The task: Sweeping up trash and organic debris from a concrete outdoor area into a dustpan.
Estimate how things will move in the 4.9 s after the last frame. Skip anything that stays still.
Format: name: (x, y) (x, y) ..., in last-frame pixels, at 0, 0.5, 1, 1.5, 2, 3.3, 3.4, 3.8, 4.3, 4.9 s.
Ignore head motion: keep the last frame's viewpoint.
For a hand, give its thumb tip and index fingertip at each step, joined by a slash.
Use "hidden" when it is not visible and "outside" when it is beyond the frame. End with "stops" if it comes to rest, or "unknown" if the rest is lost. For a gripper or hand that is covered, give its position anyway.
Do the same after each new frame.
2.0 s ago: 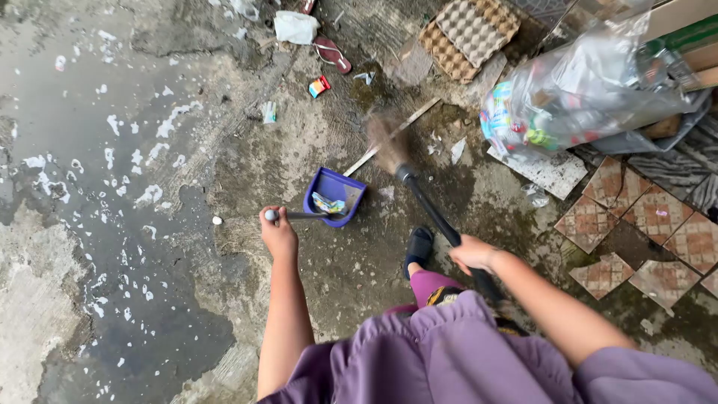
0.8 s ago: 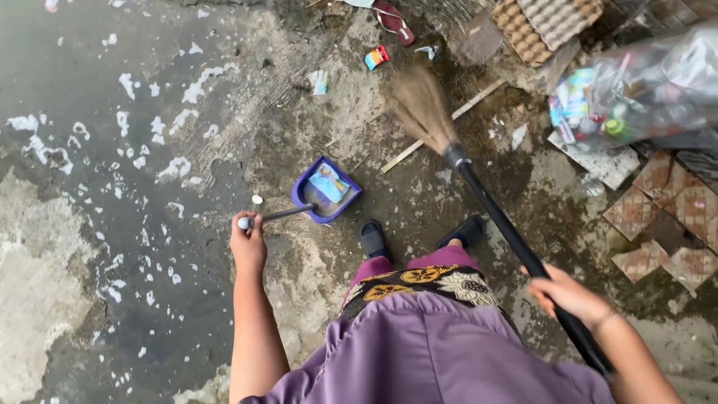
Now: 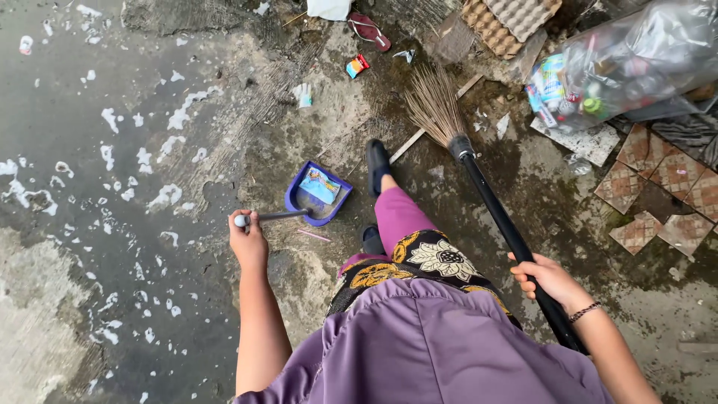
stick broom with black handle: (487, 194) (470, 171) (474, 197) (517, 193) (448, 240) (441, 244) (443, 249) (413, 299) (410, 230) (361, 272)
purple long-handled dustpan: (317, 194) (314, 182) (310, 200) (326, 239) (312, 297) (269, 316) (272, 310) (281, 300) (260, 299) (242, 322)
light blue snack wrapper: (320, 186) (316, 174) (310, 191) (327, 232) (310, 289) (267, 310) (272, 303) (282, 299) (261, 300) (243, 322)
left hand: (254, 214)/(250, 214) (248, 218)/(244, 218) (263, 244)/(259, 245) (285, 294)/(281, 296) (271, 349)/(267, 351) (252, 328)/(247, 330) (258, 326)/(252, 327) (261, 302)/(255, 303) (220, 329)/(218, 332) (201, 350)/(198, 354)
right hand: (517, 269)/(509, 258) (494, 238)/(499, 238) (506, 256)/(505, 255) (572, 262)/(561, 251) (515, 297)/(503, 287) (500, 313)/(499, 305) (491, 317)/(491, 306) (502, 368)/(488, 342) (456, 284)/(457, 282) (441, 331)/(431, 306)

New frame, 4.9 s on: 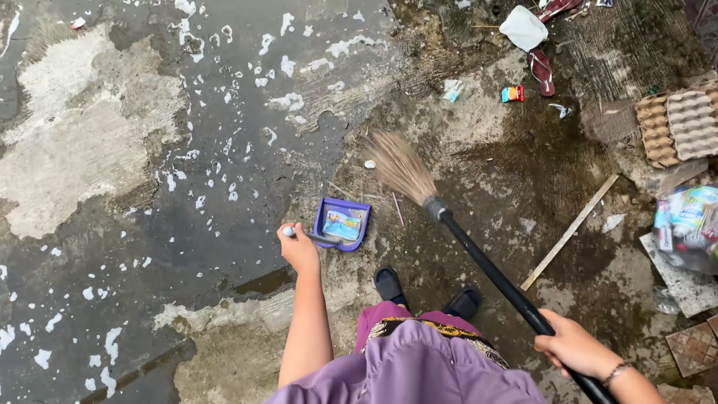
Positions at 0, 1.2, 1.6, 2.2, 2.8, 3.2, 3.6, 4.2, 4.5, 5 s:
stick broom with black handle: (471, 249) (423, 271) (464, 278) outside outside outside outside outside outside outside
purple long-handled dustpan: (341, 224) (333, 235) (346, 231) (518, 295) outside outside outside outside outside outside
light blue snack wrapper: (342, 226) (334, 236) (342, 236) (509, 296) outside outside outside outside outside outside
left hand: (298, 224)/(293, 226) (298, 224)/(294, 225) (316, 246)/(312, 245) (450, 283)/(446, 276) outside outside outside outside outside outside
right hand: (534, 342)/(527, 317) (488, 331)/(484, 312) (537, 385)/(530, 363) outside outside outside outside outside outside outside

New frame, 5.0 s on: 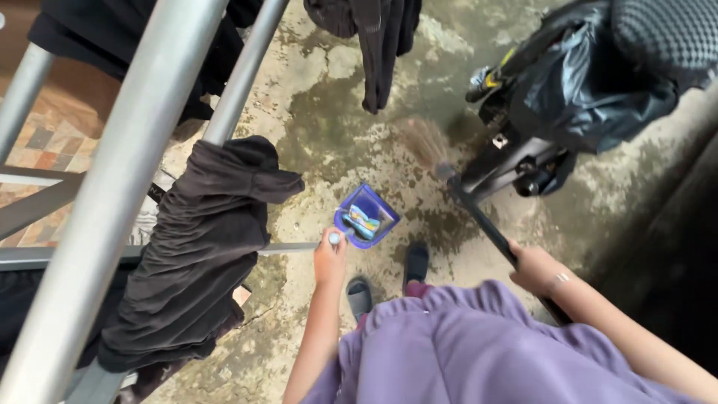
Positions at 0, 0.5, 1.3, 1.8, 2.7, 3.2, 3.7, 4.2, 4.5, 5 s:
stick broom with black handle: (473, 211) (449, 273) (429, 309) (460, 327) (418, 315) (440, 309) outside outside outside outside
purple long-handled dustpan: (365, 218) (349, 236) (357, 243) (361, 242) (358, 242) (362, 243) (426, 272) (567, 324) (645, 349) outside
light blue snack wrapper: (362, 222) (346, 243) (353, 246) (356, 245) (357, 245) (357, 246) (421, 272) (561, 325) (638, 350) outside
left hand: (343, 235)/(339, 234) (338, 233)/(334, 230) (341, 235)/(337, 233) (340, 232)/(337, 229) (340, 228)/(336, 224) (342, 234)/(341, 229) (386, 268)/(385, 265) (513, 286)/(509, 283) (596, 297)/(585, 290) outside
right hand: (514, 274)/(508, 242) (461, 351)/(471, 323) (438, 391)/(446, 363) outside/(480, 386) outside/(448, 381) outside/(467, 388) outside outside outside outside

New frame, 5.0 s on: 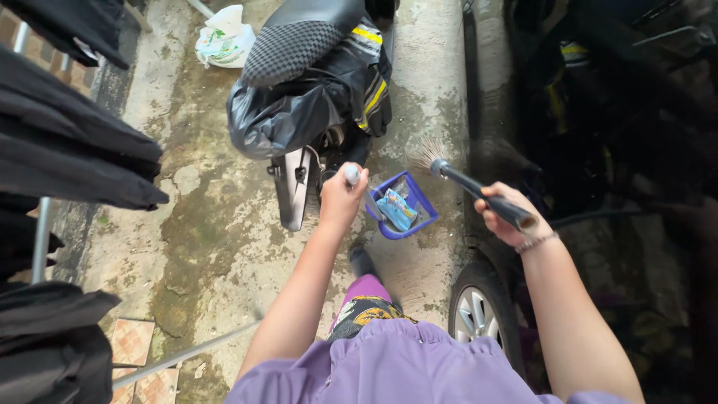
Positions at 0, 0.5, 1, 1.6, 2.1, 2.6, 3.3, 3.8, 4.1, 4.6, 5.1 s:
stick broom with black handle: (469, 185) (465, 67) outside outside outside outside outside outside outside outside outside
purple long-handled dustpan: (401, 205) (423, 104) (431, 3) outside outside outside outside outside outside outside outside
light blue snack wrapper: (396, 209) (419, 108) (428, 6) outside outside outside outside outside outside outside outside
left hand: (368, 172)/(361, 176) (404, 58)/(397, 63) outside outside outside outside outside outside outside outside outside
right hand: (488, 187)/(484, 197) (477, 69)/(476, 80) outside outside outside outside outside outside outside outside outside

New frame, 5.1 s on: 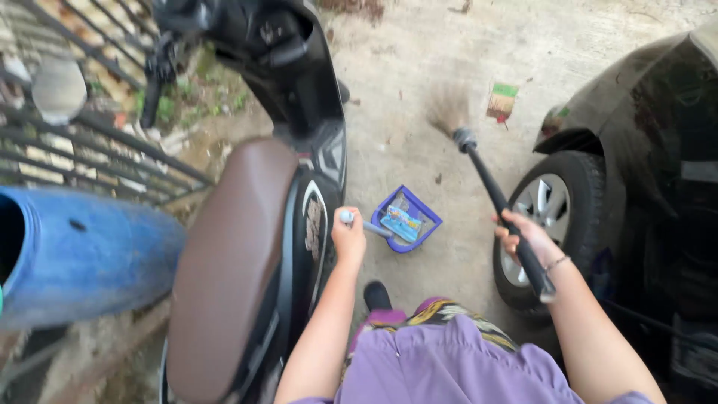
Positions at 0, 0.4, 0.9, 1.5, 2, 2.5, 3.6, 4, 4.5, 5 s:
stick broom with black handle: (491, 189) (427, 143) (489, 67) outside (397, 2) outside outside outside outside outside
purple long-handled dustpan: (405, 220) (399, 154) (407, 81) outside outside outside outside outside outside outside
light blue snack wrapper: (402, 223) (396, 158) (406, 84) outside outside outside outside outside outside outside
left hand: (358, 214)/(356, 213) (358, 153)/(356, 153) (367, 94)/(365, 95) (363, 15)/(362, 18) outside/(363, 0) outside outside outside outside outside
right hand: (506, 212)/(494, 219) (439, 170)/(440, 173) (508, 91)/(510, 94) outside (416, 18)/(419, 19) outside outside outside outside outside

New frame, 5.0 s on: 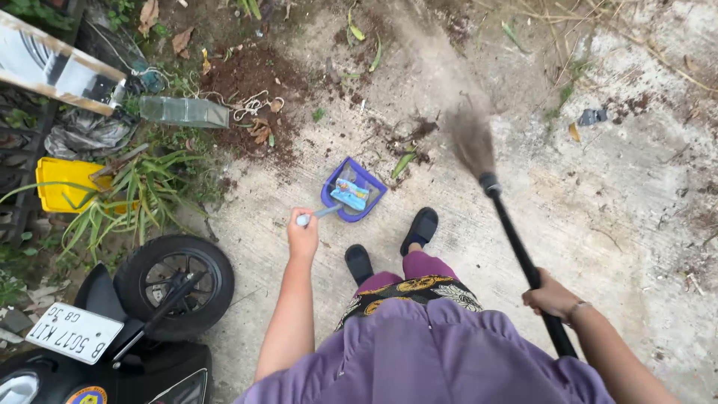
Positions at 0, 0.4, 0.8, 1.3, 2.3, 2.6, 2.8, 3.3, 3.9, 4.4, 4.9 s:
stick broom with black handle: (510, 230) (490, 264) (487, 263) (479, 280) (432, 332) (455, 335) (476, 305) (531, 304) (668, 291) (697, 291) (642, 277)
purple long-handled dustpan: (352, 191) (346, 199) (333, 217) (346, 232) (346, 232) (339, 230) (340, 218) (375, 187) (525, 147) (633, 150) outside
light blue snack wrapper: (350, 194) (343, 204) (330, 221) (344, 235) (343, 242) (336, 242) (332, 228) (366, 197) (514, 153) (622, 149) (715, 138)
clump of leaves and twigs: (404, 159) (394, 166) (385, 180) (372, 204) (337, 228) (326, 241) (346, 206) (376, 166) (502, 138) (589, 148) (670, 136)
left hand: (314, 216)/(311, 214) (317, 212)/(313, 211) (313, 232)/(309, 231) (336, 240)/(331, 239) (326, 223)/(324, 224) (308, 228)/(308, 228) (286, 241)/(287, 239) (297, 216)/(299, 214) (431, 149)/(433, 148) (568, 117)/(568, 118) (689, 58)/(683, 57)
right hand: (522, 298)/(531, 273) (513, 343)/(515, 311) (503, 341)/(511, 307) (520, 350)/(511, 300) outside/(478, 371) outside/(514, 397) outside/(545, 392) (522, 384)/(526, 378) (616, 302)/(612, 303) (676, 358)/(670, 358) (615, 305)/(601, 300)

